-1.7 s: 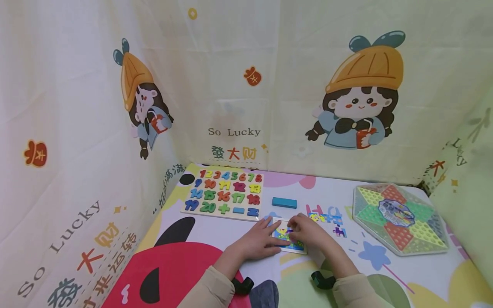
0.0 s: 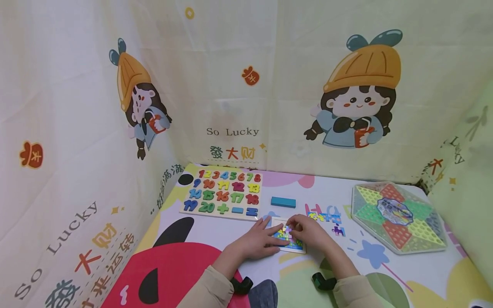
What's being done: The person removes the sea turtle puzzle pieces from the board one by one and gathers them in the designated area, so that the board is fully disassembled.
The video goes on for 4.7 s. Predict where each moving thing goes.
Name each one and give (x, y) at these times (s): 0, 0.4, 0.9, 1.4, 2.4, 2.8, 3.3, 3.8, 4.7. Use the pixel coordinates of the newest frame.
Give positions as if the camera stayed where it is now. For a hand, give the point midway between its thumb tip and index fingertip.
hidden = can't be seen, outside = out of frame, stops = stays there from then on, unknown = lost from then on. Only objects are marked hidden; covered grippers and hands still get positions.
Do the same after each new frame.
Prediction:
purple and yellow puzzle piece: (288, 230) (288, 230) (290, 227) (297, 227) (326, 231) stops
right hand: (289, 232) (289, 231) (290, 228) (301, 225) (331, 231) (325, 227) (281, 236) stops

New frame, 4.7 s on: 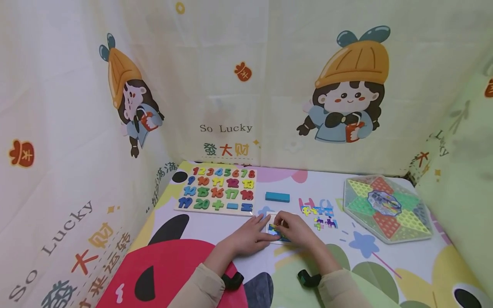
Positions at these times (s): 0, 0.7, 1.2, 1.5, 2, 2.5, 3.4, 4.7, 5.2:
yellow and blue puzzle piece: (273, 227) (274, 226) (273, 226) (273, 226) (273, 226) (277, 221) (298, 216) (307, 221) hidden
right hand: (275, 229) (276, 224) (274, 226) (272, 227) (273, 227) (278, 219) (301, 214) (307, 219) (291, 237)

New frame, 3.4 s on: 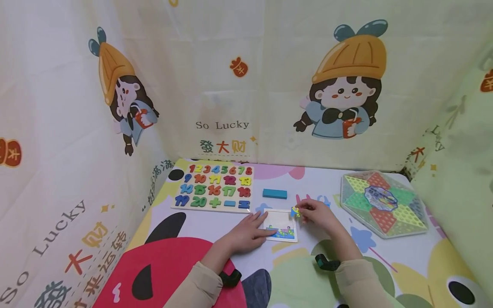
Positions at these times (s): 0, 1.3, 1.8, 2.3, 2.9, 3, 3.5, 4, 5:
yellow and blue puzzle piece: (295, 213) (304, 217) hidden hidden hidden hidden hidden hidden (305, 218)
blue, green and pink corner puzzle piece: (290, 233) (290, 233) (290, 233) (290, 232) (289, 231) (289, 231) (290, 230) (292, 231) (331, 233)
right hand: (298, 211) (304, 215) (288, 234) (289, 235) (289, 235) (289, 235) (289, 233) (291, 230) (330, 230)

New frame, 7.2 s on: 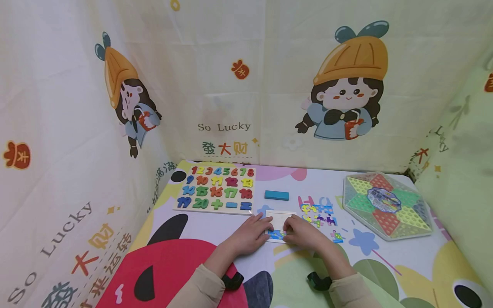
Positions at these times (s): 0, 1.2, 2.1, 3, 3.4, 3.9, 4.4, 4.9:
blue and green edge puzzle piece: (281, 234) (288, 233) (319, 235) hidden hidden (320, 236) stops
right hand: (285, 238) (290, 233) (322, 234) (303, 229) (279, 230) (271, 235) (271, 232) (276, 228)

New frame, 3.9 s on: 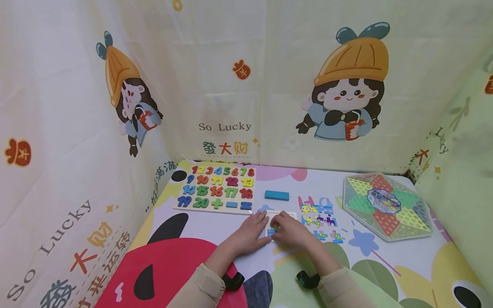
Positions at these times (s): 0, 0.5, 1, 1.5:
blue corner puzzle piece: (272, 233) (272, 233) (274, 231) (298, 230)
right hand: (271, 234) (272, 232) (276, 227) (300, 225)

